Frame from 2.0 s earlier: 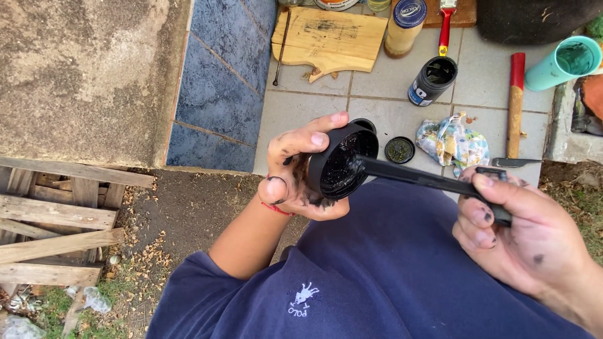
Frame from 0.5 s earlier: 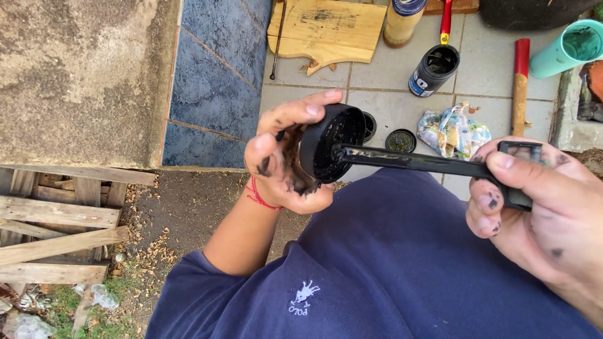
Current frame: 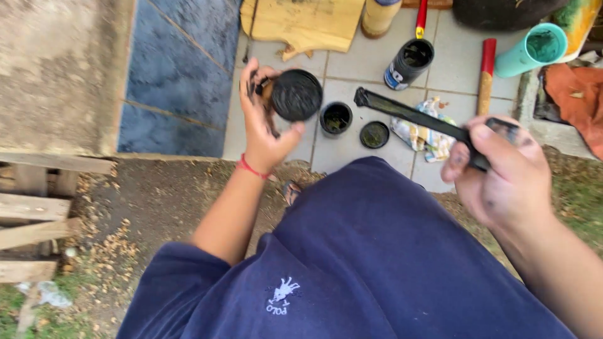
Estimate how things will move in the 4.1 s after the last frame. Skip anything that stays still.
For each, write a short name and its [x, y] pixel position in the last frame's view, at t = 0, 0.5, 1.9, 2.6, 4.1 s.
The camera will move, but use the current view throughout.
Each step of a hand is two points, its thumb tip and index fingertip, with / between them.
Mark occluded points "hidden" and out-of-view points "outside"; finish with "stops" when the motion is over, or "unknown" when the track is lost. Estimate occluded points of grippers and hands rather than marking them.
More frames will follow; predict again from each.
black round jar lid: [297, 95] [293, 109] stops
black plastic stirring stick: [429, 121] [358, 113] [344, 110] [346, 116] [349, 116]
left hand: [300, 120]/[254, 64] [297, 123]/[273, 95] [351, 136]/[335, 108] [353, 137]/[334, 104] [358, 135]/[341, 104]
right hand: [474, 129]/[473, 127] [365, 108]/[366, 111] [348, 109]/[354, 111] [352, 110]/[351, 114] [348, 118]/[349, 120]

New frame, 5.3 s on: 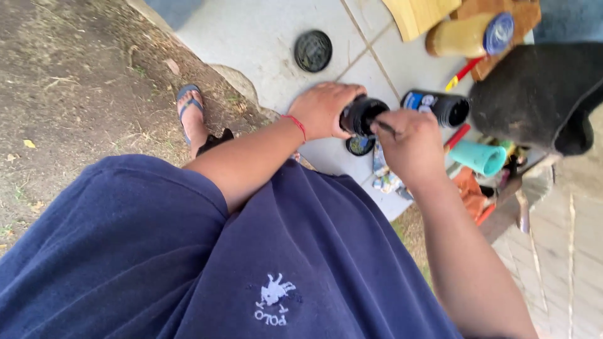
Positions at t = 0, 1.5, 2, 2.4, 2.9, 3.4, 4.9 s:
black plastic stirring stick: [382, 125] [399, 114] [406, 129] [418, 144] [478, 206] hidden outside
black jar with dark label: [362, 115] [364, 115] [364, 114] [359, 115] [422, 156] [439, 197] [470, 228]
left hand: [352, 136]/[363, 90] [354, 136]/[364, 87] [354, 142]/[365, 87] [346, 140]/[362, 91] [403, 170]/[447, 131] [422, 221]/[468, 179] [450, 238]/[494, 190]
right hand: [375, 124]/[375, 127] [396, 122]/[401, 128] [430, 135]/[431, 135] [442, 154]/[444, 155] [503, 199]/[490, 227] [537, 248]/[520, 280] outside

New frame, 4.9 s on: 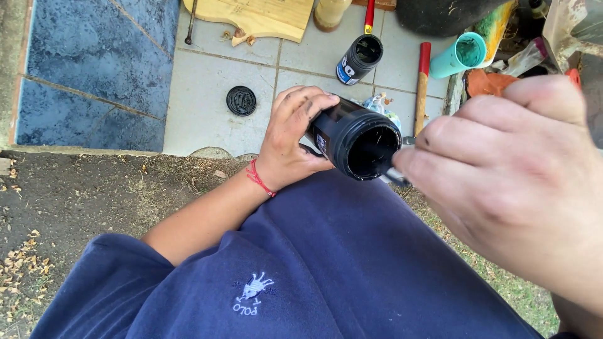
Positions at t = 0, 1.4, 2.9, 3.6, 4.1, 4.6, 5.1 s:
black plastic stirring stick: [388, 169] [374, 175] [374, 144] [376, 140] [388, 127] [363, 125] [368, 153]
black jar with dark label: [352, 137] [352, 140] [345, 122] [346, 125] [348, 123] [346, 125] [339, 129]
left hand: [350, 155]/[335, 100] [351, 162]/[332, 104] [357, 170]/[332, 93] [358, 175]/[335, 94] [356, 176]/[331, 95] stops
right hand: [412, 131]/[413, 160] [390, 154]/[407, 179] [400, 116]/[376, 148] [393, 99]/[373, 127] [408, 97]/[403, 128] [386, 94]/[379, 132] [393, 112]/[379, 143]

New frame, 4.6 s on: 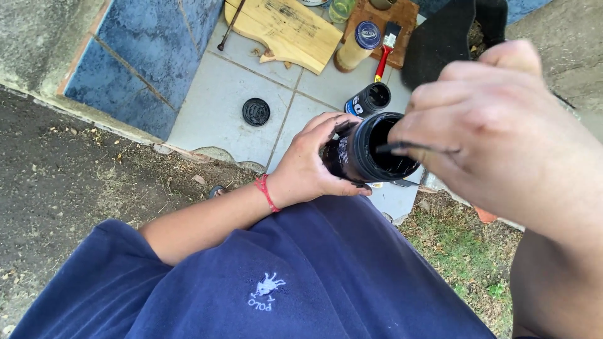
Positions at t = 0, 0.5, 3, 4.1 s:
black plastic stirring stick: [396, 148] [398, 171] [406, 204] [405, 166]
black jar with dark label: [367, 149] [362, 150] [384, 132] [371, 149]
left hand: [367, 194]/[359, 120] [366, 196]/[355, 121] [377, 142]/[394, 88] [371, 178]/[371, 119]
right hand: [420, 127]/[409, 156] [424, 142]/[409, 164] [408, 221]/[405, 210] [434, 137]/[430, 170]

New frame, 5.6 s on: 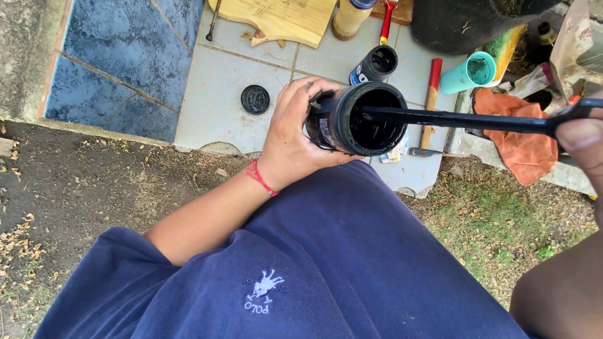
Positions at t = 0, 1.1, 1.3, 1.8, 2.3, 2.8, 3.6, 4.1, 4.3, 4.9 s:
black plastic stirring stick: hidden [397, 114] [398, 104] [396, 93] [404, 86] [382, 99] [361, 99] [369, 131] [361, 88] [375, 105]
black jar with dark label: [354, 120] [351, 119] [350, 116] [340, 111] [342, 106] [339, 104] stops
left hand: [363, 154]/[336, 91] [356, 150]/[330, 90] [355, 149]/[326, 88] [344, 135]/[309, 88] [341, 127]/[305, 83] [340, 127]/[301, 82] [346, 139]/[304, 89] stops

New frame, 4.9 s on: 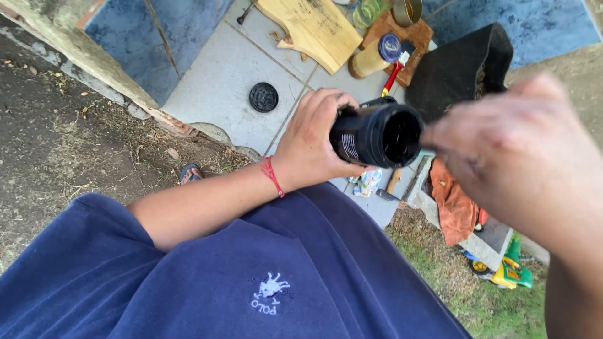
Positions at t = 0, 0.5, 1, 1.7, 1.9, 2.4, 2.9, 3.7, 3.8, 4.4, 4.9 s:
black plastic stirring stick: [429, 148] [419, 136] [425, 139] [411, 161] [433, 162] [455, 150] [454, 132] [457, 152] [445, 126] [408, 175] [409, 160]
black jar with dark label: [374, 136] [380, 141] [382, 140] [384, 141] [386, 139] [386, 140] [384, 136] [378, 137] [376, 132] [372, 140] [372, 143]
left hand: [372, 166]/[354, 109] [372, 172]/[360, 111] [376, 172]/[363, 110] [377, 171]/[366, 113] [378, 171]/[366, 109] [374, 169]/[366, 108] [375, 167]/[366, 108] [378, 165]/[356, 106] [376, 160]/[354, 103] [366, 145]/[353, 105] [369, 149]/[357, 105]
right hand: [440, 129]/[422, 138] [448, 115]/[428, 129] [452, 127]/[426, 140] [446, 143]/[425, 150] [455, 142]/[430, 147] [468, 140]/[465, 136] [498, 146]/[483, 136] [476, 164]/[473, 147] [485, 147]/[478, 138] [435, 176]/[437, 182] [440, 141]/[436, 169]

